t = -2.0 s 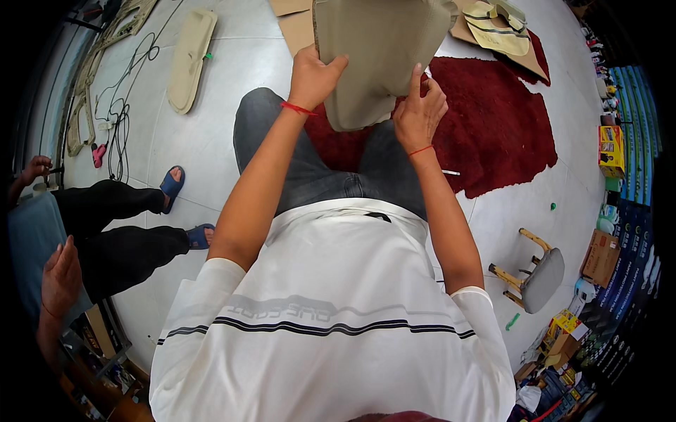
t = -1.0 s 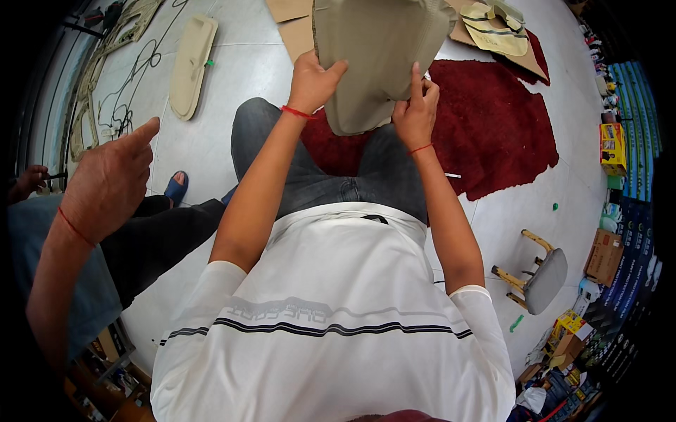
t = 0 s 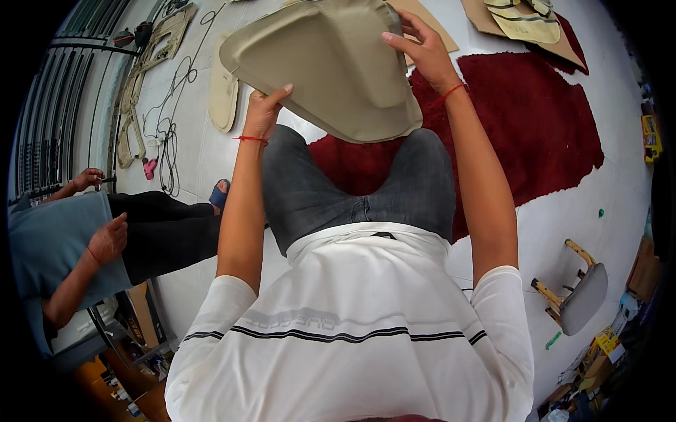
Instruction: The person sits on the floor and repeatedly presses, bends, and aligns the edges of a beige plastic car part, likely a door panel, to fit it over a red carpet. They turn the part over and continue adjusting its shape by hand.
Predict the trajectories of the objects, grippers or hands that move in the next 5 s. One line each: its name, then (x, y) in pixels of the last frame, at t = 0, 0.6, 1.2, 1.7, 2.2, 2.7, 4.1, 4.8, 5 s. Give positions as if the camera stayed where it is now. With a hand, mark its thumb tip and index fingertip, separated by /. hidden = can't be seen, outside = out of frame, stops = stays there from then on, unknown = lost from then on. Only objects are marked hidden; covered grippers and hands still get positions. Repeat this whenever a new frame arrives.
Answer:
beige upholstered car door panel: (330, 69) (336, 69) (329, 74) (332, 84) (334, 89) (334, 83) (334, 87) (339, 80) (335, 86)
left hand: (285, 83)/(283, 72) (288, 74)/(288, 62) (251, 63)/(261, 46) (372, 34)/(355, 25) (375, 33)/(357, 29) (369, 41)/(369, 24) (350, 49)/(342, 31) (362, 43)/(345, 30) (367, 47)/(339, 40)
right hand: (386, 34)/(389, 13) (404, 23)/(400, 20) (391, 28)/(406, 29) (402, 37)/(407, 32) (392, 37)/(410, 30) (404, 31)/(417, 22) (391, 43)/(400, 37) (388, 33)/(394, 29) (394, 32)/(401, 21)

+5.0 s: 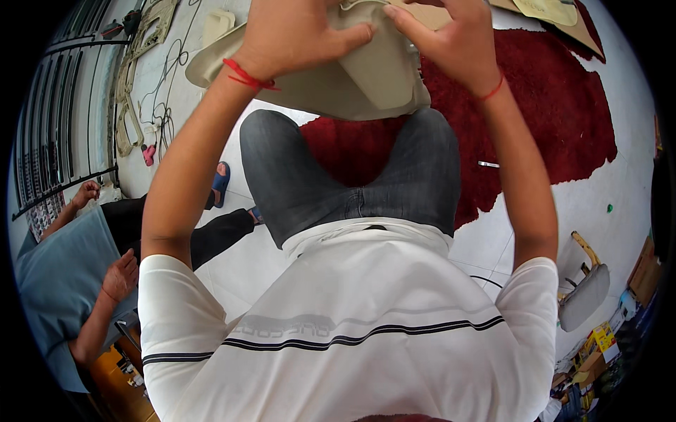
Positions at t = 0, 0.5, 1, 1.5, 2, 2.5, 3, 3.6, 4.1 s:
beige upholstered car door panel: (322, 76) (314, 91) (321, 84) (320, 87) (306, 89) (301, 89) (306, 74) (340, 58) (353, 76)
left hand: (361, 27)/(326, 19) (357, 53)/(330, 31) (348, 72)/(333, 54) (346, 72)/(337, 57) (343, 64)/(327, 53) (336, 38)/(319, 32) (345, 22)/(329, 17) outside (393, 16)/(398, 10)
right hand: (395, 8)/outside (381, 52)/(383, 43) (386, 74)/(388, 64) (393, 82)/(390, 75) (384, 60)/(389, 44) (366, 35)/(377, 26) (381, 13)/(382, 5) outside (445, 30)/(441, 16)

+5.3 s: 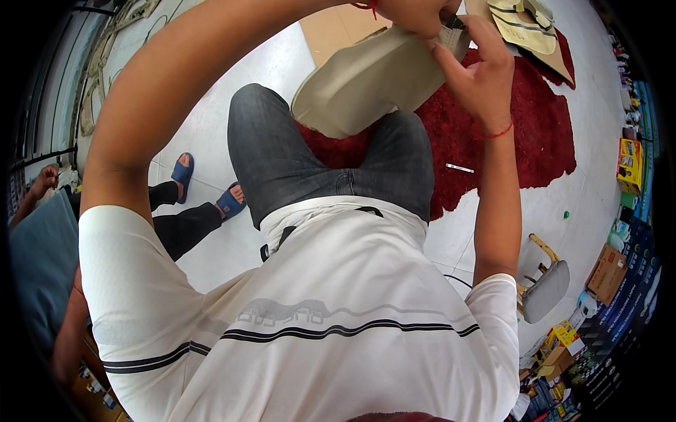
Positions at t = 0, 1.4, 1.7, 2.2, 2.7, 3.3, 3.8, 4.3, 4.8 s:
beige upholstered car door panel: (372, 76) (354, 150) (363, 114) (349, 100) (352, 91) (339, 90) (335, 95) (332, 97) (333, 88)
left hand: (425, 31)/(424, 21) (405, 98)/(410, 95) (419, 65)/(424, 62) (390, 42)/(389, 42) (386, 33)/(380, 34) (381, 37)/(383, 36) (379, 43)/(386, 38) (384, 44)/(394, 38) (378, 20)/(375, 18)
right hand: (437, 43)/(454, 19) (456, 118)/(454, 102) (452, 86)/(454, 66) (434, 56)/(434, 42) (435, 47)/(427, 24) (422, 48)/(423, 37) (420, 51)/(418, 39) (416, 49)/(419, 37) (417, 27)/(417, 16)

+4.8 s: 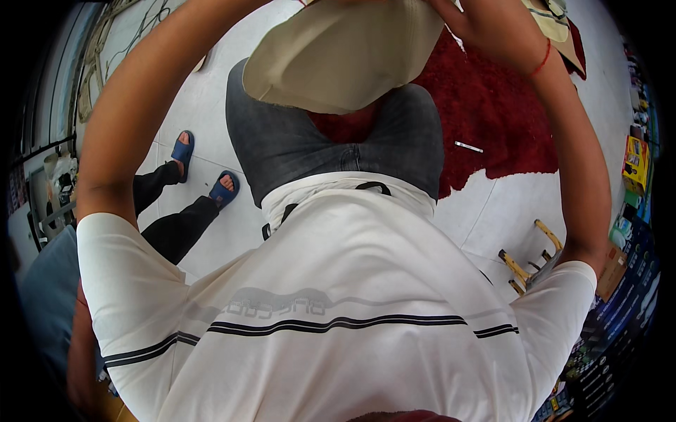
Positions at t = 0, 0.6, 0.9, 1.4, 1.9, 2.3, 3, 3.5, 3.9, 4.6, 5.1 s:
beige upholstered car door panel: (343, 51) (349, 42) (347, 41) (363, 26) (356, 23) (367, 24) outside (246, 126) (245, 139) (239, 138) (249, 128)
left hand: outside outside outside outside outside outside (381, 77)/(376, 62) (310, 119)/(305, 98) (317, 102)/(313, 98) (305, 148)/(280, 112) (302, 149)/(265, 109)
right hand: outside outside outside outside outside outside (521, 15)/(502, 4) (362, 75)/(344, 77) (354, 84)/(341, 85) (342, 83)/(328, 87) (323, 103)/(318, 97)

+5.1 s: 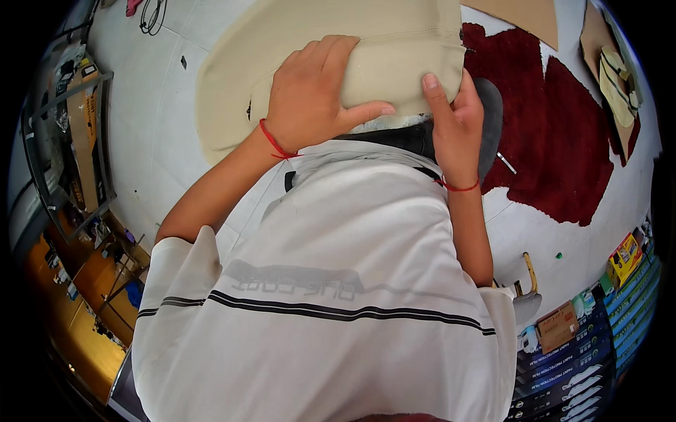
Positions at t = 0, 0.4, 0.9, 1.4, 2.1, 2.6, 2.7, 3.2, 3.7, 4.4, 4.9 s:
beige upholstered car door panel: (327, 55) (324, 58) (323, 63) (305, 64) (321, 49) (323, 40) (322, 40) (306, 52) (309, 56) (327, 45) (319, 46)
left hand: (382, 107)/(357, 42) (406, 95)/(425, 51) (432, 72)/(421, 27) (436, 83)/(431, 54) (313, 81)/(311, 41) (384, 66)/(380, 27) (406, 67)/(404, 29) (321, 81)/(327, 37) (303, 85)/(301, 46) (313, 75)/(312, 34) (418, 83)/(420, 27)
right hand: (437, 74)/(427, 61) (444, 65)/(428, 61) (455, 69)/(431, 57) (446, 74)/(437, 83) (461, 59)/(446, 52) (462, 55)/(448, 47) (460, 56)/(446, 48) (463, 58)/(448, 50) (465, 59)/(452, 52) (470, 50)/(456, 42) (467, 49)/(451, 42)

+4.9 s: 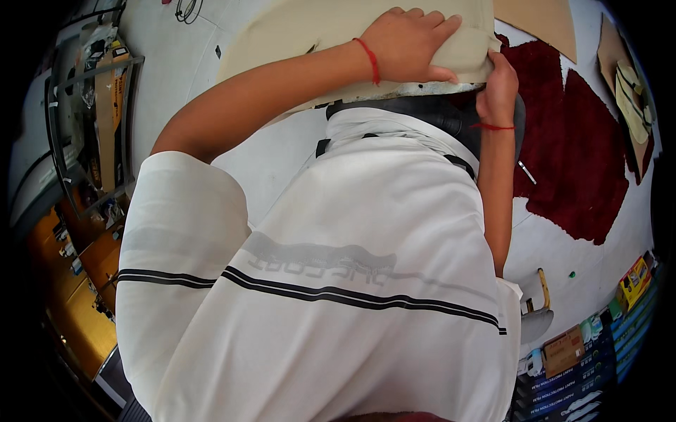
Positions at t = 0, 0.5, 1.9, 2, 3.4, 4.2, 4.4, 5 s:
left hand: (448, 76)/(451, 26) (428, 72)/(413, 14) (329, 87)/(317, 88) (330, 88)/(318, 92) (346, 90)/(321, 94) (344, 84)/(320, 86) (330, 65)/(313, 63) (425, 6)/(392, 10)
right hand: (492, 51)/(478, 44) (489, 45)/(476, 39) (490, 62)/(487, 46) (484, 65)/(487, 49) (463, 42)/(477, 32) (462, 39)/(466, 37) (469, 33)/(468, 32) (470, 21)/(444, 14)

